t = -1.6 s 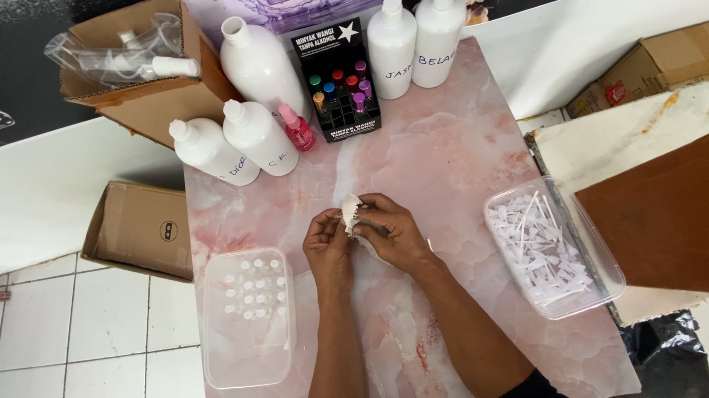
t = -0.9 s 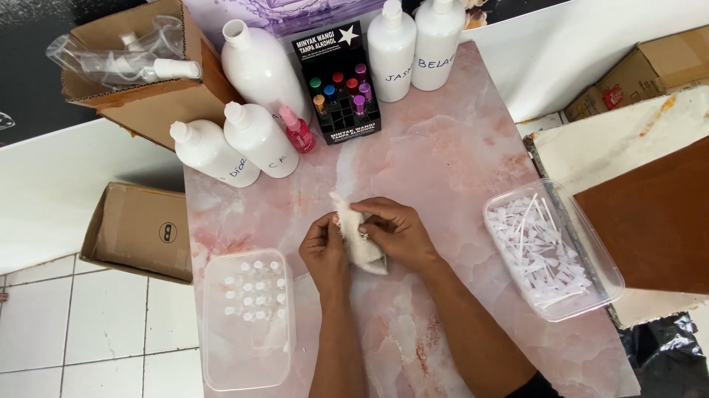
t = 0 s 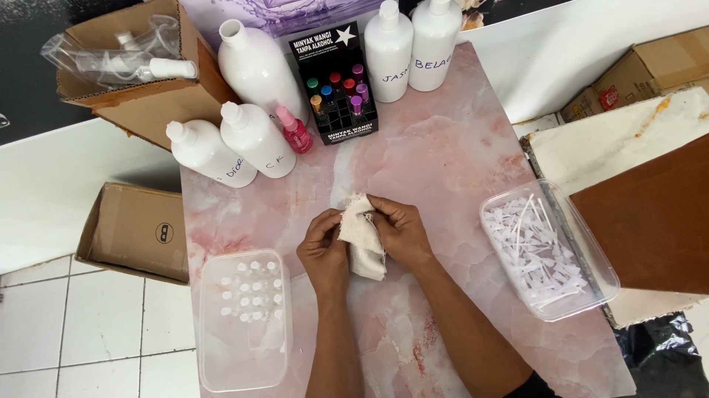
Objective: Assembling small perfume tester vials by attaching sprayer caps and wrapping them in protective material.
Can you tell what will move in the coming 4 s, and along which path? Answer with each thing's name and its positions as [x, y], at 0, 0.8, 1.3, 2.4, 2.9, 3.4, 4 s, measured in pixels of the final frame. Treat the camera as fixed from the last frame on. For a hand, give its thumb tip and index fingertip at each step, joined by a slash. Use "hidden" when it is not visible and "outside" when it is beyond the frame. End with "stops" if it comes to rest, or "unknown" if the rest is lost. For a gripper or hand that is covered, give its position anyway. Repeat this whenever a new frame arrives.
left hand: [346, 223]/[345, 218] [353, 223]/[347, 210] [352, 222]/[345, 207] [354, 225]/[356, 210] [347, 218]/[337, 206] [355, 221]/[349, 210] [353, 220]/[343, 200]
right hand: [370, 214]/[357, 201] [358, 218]/[356, 211] [357, 219]/[355, 210] [358, 214]/[355, 209] [369, 208]/[364, 224] [358, 217]/[357, 209] [357, 217]/[358, 211]

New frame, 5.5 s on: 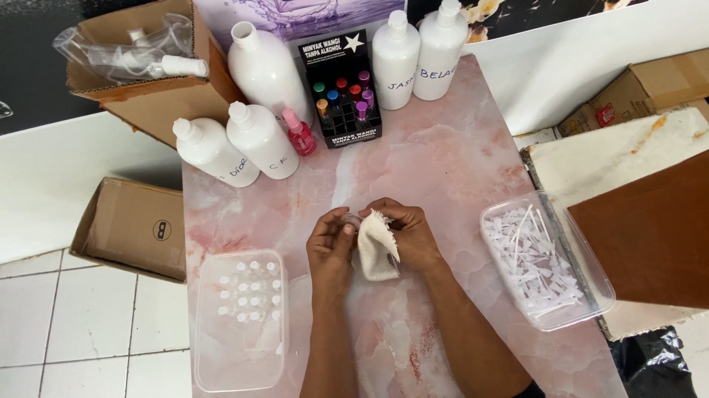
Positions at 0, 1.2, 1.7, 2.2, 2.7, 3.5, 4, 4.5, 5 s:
left hand: [350, 225]/[347, 211] [360, 223]/[357, 209] [360, 223]/[363, 214] [362, 222]/[360, 213] [356, 225]/[349, 208] [359, 224]/[352, 206] [364, 231]/[360, 219] [364, 228]/[366, 216] [360, 230]/[352, 211]
right hand: [360, 223]/[363, 215] [363, 216]/[360, 206] [370, 213]/[365, 211] [370, 220]/[367, 203] [358, 220]/[366, 216] [363, 219]/[362, 213] [371, 210]/[368, 218] [373, 208]/[371, 206] [361, 226]/[363, 212]

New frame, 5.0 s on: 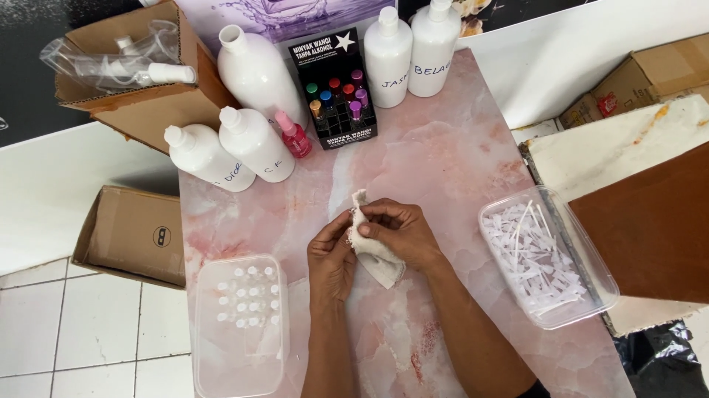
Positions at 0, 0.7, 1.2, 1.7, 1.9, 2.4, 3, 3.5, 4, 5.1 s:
left hand: [356, 231]/[348, 212] [365, 232]/[360, 217] [366, 232]/[355, 218] [363, 235]/[352, 213] [355, 231]/[349, 212] [355, 230]/[343, 202] [345, 223]/[343, 219] [333, 222]/[336, 213] [353, 228]/[348, 211] [347, 223]/[339, 216]
right hand: [357, 227]/[359, 213] [364, 218]/[363, 215] [361, 220]/[357, 209] [364, 214]/[365, 213] [356, 232]/[354, 211] [361, 229]/[359, 219] [353, 232]/[354, 222] [362, 228]/[353, 215] [355, 226]/[356, 219] [351, 230]/[351, 215]

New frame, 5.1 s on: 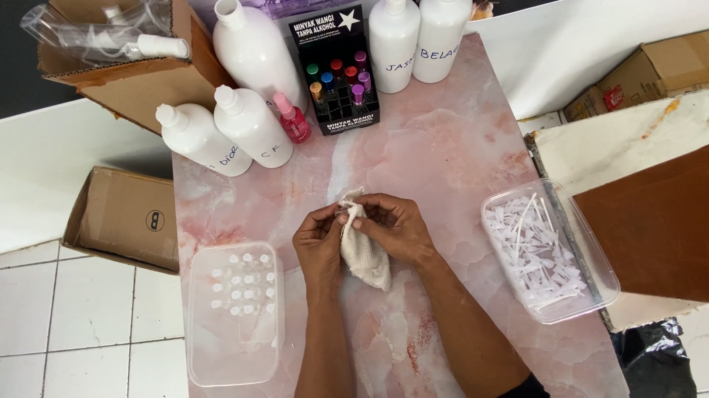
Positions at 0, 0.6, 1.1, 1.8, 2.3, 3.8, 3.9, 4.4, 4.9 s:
off-white frayed cloth: [362, 245] [361, 241] [364, 235] [371, 229] [370, 238] [364, 239] [365, 238] [373, 228] [367, 237]
left hand: [346, 214]/[338, 206] [351, 215]/[348, 205] [366, 219]/[360, 205] [361, 218]/[352, 210] [361, 219]/[357, 206] [337, 209]/[335, 205] [341, 210]/[333, 201] [349, 214]/[338, 195] [354, 220]/[348, 203]
right hand: [350, 221]/[350, 205] [355, 211]/[353, 207] [366, 204]/[363, 203] [363, 204]/[362, 204] [359, 209]/[356, 200] [351, 216]/[349, 203] [352, 215]/[350, 200] [371, 199]/[364, 195] [358, 213]/[359, 187]

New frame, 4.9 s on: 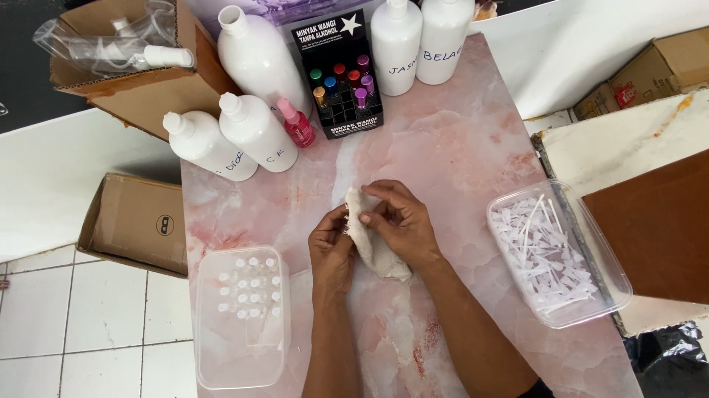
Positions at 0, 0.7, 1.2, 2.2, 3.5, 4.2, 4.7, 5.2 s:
off-white frayed cloth: [371, 240] [368, 246] [378, 231] [376, 238] [373, 236] [375, 223] [381, 218] [356, 220]
left hand: [358, 222]/[353, 205] [356, 218]/[339, 210] [355, 216]/[350, 200] [364, 229]/[359, 213] [366, 226]/[355, 208] stops
right hand: [362, 215]/[363, 190] [348, 233]/[346, 207] [376, 198]/[360, 202] [368, 205]/[378, 197] [363, 221]/[363, 197] [374, 203]/[380, 199] [393, 191]/[386, 194] [360, 219]/[358, 210]

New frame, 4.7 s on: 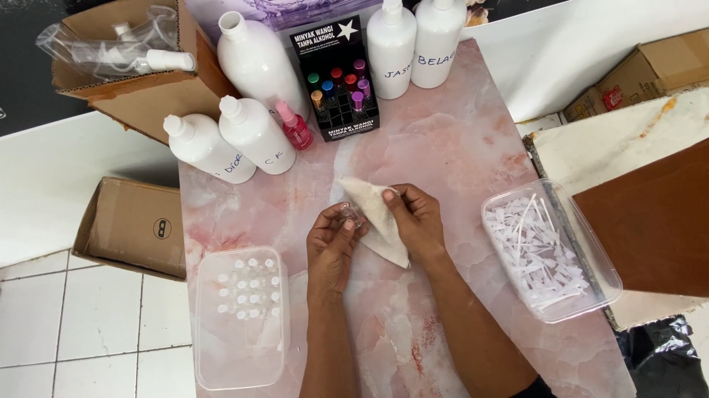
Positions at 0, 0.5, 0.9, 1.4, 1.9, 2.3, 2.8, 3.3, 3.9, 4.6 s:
off-white frayed cloth: [378, 218] [354, 219] [365, 231] [371, 231] [359, 229] [357, 230] [357, 223] [362, 231] stops
left hand: [353, 220]/[347, 205] [361, 223]/[352, 204] [366, 225]/[356, 204] [356, 215]/[355, 205] [361, 225]/[353, 210] [361, 223]/[352, 207] [357, 221]/[350, 205] [356, 222]/[355, 209] [375, 221]/[365, 211] [368, 221]/[348, 202]
right hand: [389, 191]/[383, 194] [358, 219]/[356, 210] [361, 219]/[360, 204] [363, 214]/[363, 207] [365, 213]/[364, 200] [357, 217]/[358, 204] [362, 211]/[359, 204] stops

